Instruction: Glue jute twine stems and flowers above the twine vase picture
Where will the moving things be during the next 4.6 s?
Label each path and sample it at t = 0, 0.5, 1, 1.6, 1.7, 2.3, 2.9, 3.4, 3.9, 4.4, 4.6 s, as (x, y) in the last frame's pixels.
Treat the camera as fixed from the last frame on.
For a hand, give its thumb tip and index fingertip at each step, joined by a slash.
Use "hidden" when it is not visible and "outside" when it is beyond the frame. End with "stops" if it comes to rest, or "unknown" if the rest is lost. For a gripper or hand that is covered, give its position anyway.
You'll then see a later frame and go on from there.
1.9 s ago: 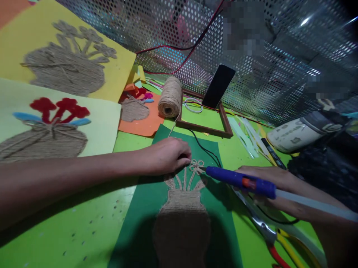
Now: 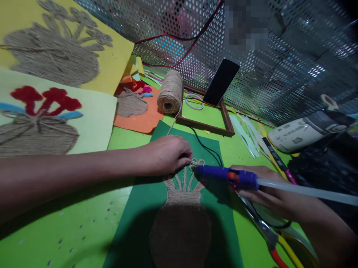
blue hot glue gun: (229, 176) (231, 176) (244, 176) (266, 175) (256, 167) (228, 137) stops
left hand: (188, 161)/(185, 165) (188, 161)/(185, 165) (189, 161)/(186, 166) (188, 162)/(188, 165) (187, 164)/(188, 166) (186, 164)/(187, 168) (185, 163)/(186, 169) (187, 161)/(181, 168) (185, 160)/(181, 167) (189, 165)/(186, 172) (189, 166)/(186, 173)

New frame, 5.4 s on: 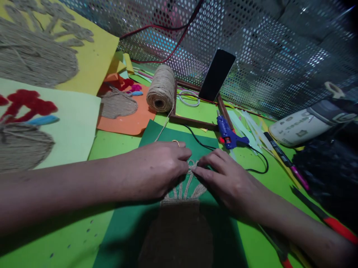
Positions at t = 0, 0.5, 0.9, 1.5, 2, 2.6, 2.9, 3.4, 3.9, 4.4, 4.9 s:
strand of jute twine: (158, 137) (158, 137) (160, 135) (160, 134) (160, 133) (161, 131) (160, 130) (161, 132) (161, 133) (175, 110) (159, 138)
left hand: (183, 174)/(177, 180) (184, 173)/(179, 180) (186, 166)/(182, 175) (188, 162)/(183, 170) (190, 161)/(187, 167) (189, 160)/(193, 165) (192, 161)/(195, 165) (197, 163)/(195, 170) (194, 164)/(200, 158) (183, 164)/(190, 170) (184, 179)/(190, 176)
right hand: (207, 180)/(193, 173) (203, 180)/(191, 178) (200, 176)/(189, 173) (202, 177)/(190, 174) (201, 178)/(189, 176) (206, 173)/(192, 171) (205, 173)/(193, 171) (207, 168)/(198, 168) (201, 170)/(195, 170) (200, 171)/(195, 173) (200, 171)/(197, 175)

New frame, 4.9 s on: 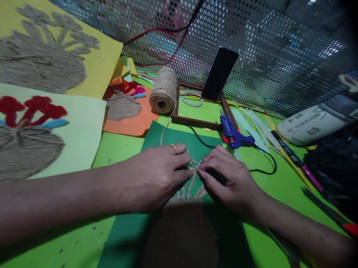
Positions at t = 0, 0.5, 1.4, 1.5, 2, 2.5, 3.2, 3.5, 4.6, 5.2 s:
strand of jute twine: (162, 138) (158, 140) (159, 141) (160, 141) (158, 140) (160, 139) (160, 137) (162, 136) (165, 126) (170, 121)
left hand: (186, 179)/(192, 177) (183, 179)/(191, 175) (179, 182)/(190, 179) (179, 182)/(189, 179) (184, 178)/(190, 177) (184, 180)/(191, 178) (189, 182)/(188, 180) (189, 182)/(192, 178) (195, 163)/(198, 154) (191, 163)/(193, 163)
right hand: (203, 171)/(200, 175) (198, 173)/(192, 174) (194, 165)/(199, 173) (195, 166)/(199, 173) (194, 165)/(199, 173) (196, 164)/(202, 172) (195, 163)/(206, 175) (197, 162)/(205, 170) (198, 160)/(204, 167) (191, 161)/(199, 167)

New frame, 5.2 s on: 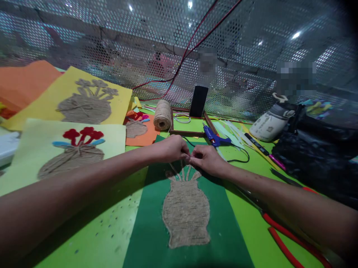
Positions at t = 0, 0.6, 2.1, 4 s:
scissors with red and yellow handles: (260, 207) (260, 207) (260, 207) (246, 196)
strand of jute twine: (169, 133) (168, 135) (167, 136) (165, 141)
right hand: (187, 159)/(193, 162) (193, 166)/(192, 164) (230, 166)/(230, 170) (279, 221)/(252, 193)

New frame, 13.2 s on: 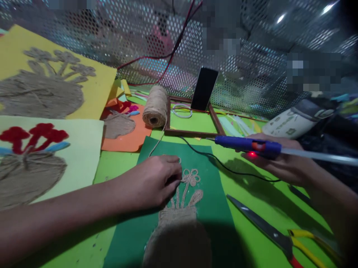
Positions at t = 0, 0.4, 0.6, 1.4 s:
blue hot glue gun: (249, 145) (232, 144) (239, 158) (243, 186)
right hand: (246, 155)/(239, 145) (237, 145)/(228, 137) (239, 154)/(228, 146) (245, 190)/(228, 178)

